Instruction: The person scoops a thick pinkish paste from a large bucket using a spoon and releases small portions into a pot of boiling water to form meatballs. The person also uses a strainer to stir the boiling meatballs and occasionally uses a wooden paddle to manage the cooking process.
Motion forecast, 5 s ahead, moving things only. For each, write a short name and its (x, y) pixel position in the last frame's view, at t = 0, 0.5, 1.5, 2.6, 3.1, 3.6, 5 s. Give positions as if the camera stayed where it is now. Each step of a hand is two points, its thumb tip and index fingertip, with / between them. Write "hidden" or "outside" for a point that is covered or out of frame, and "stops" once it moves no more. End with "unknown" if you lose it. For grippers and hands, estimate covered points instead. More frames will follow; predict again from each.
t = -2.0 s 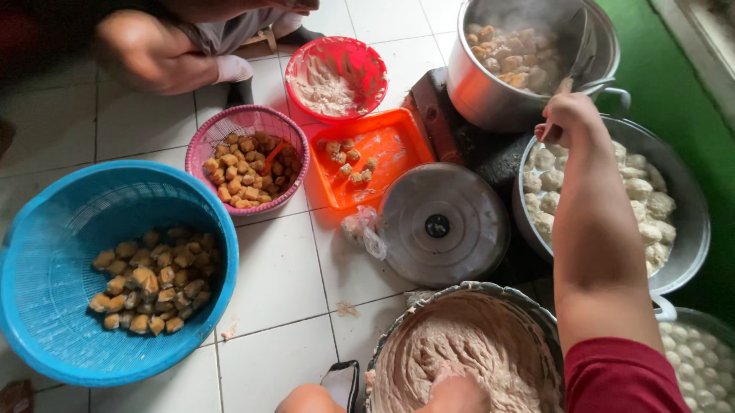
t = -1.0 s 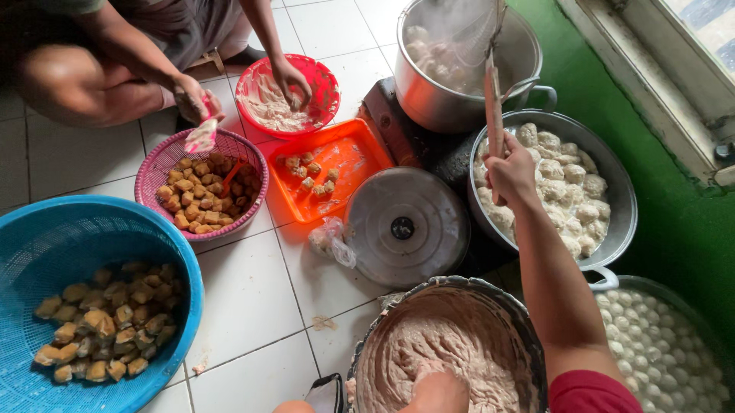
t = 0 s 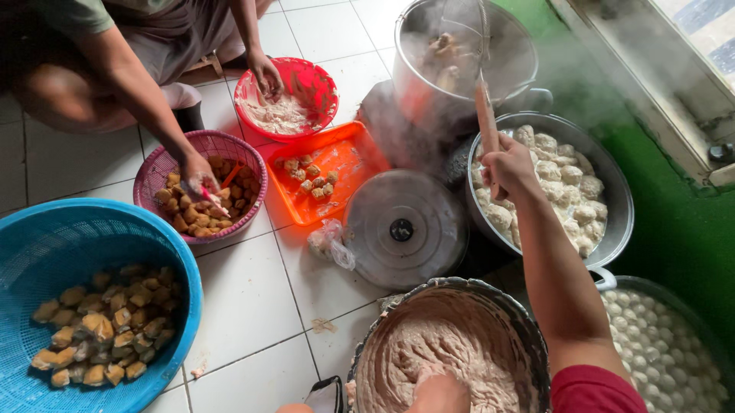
wire strainer with wooden handle: (482, 89) (480, 93) (641, 267) (616, 288) (625, 288) (640, 296) (626, 307)
left hand: (460, 396)/(457, 395) (459, 397)/(456, 395) outside outside/(442, 412) outside outside/(438, 411) outside
right hand: (490, 161)/(486, 134) (480, 145)/(479, 136) (620, 344)/(629, 314) (614, 409)/(615, 351) outside/(630, 363) outside/(624, 370) (641, 404)/(622, 368)

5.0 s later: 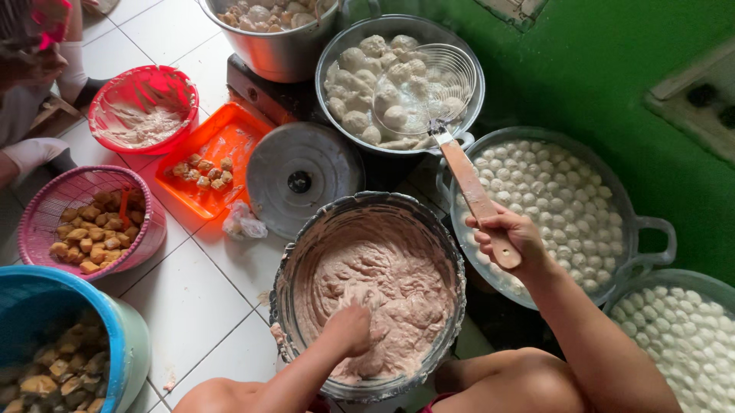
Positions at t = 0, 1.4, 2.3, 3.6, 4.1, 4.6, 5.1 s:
wire strainer with wooden handle: (450, 149) (450, 147) (457, 80) (443, 89) (425, 112) (398, 111) (399, 102)
left hand: (371, 334)/(360, 327) (388, 115)/(379, 103) (383, 280)/(367, 270) (369, 321)/(355, 317) stops
right hand: (487, 221)/(472, 201) (516, 236)/(480, 216) (482, 174)/(481, 130) (476, 177)/(468, 137) (474, 206)/(461, 162) (446, 198)/(435, 159) (441, 174)/(429, 136)

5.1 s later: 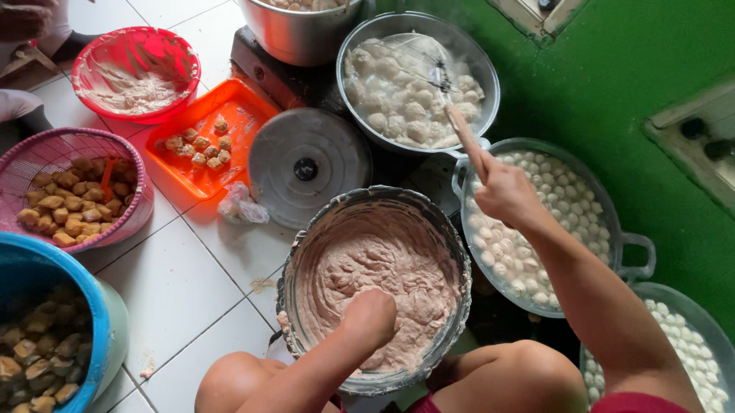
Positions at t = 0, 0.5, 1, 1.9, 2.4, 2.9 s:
wire strainer with wooden handle: (454, 112) (462, 115) (439, 132) (443, 144) (463, 131) (457, 141)
scoop of large boiled meatballs: hidden hidden hidden (436, 84) (450, 53) (420, 47)
left hand: (397, 324)/(382, 318) (394, 322)/(394, 321) (405, 327)/(405, 329) (400, 333)/(400, 330) (403, 338)/(396, 333) (399, 334)/(398, 331)
right hand: (486, 184)/(476, 148) (486, 172)/(484, 172) (443, 167)/(450, 171) (435, 200)/(442, 191) (457, 200)/(464, 185) (469, 221)/(470, 199)

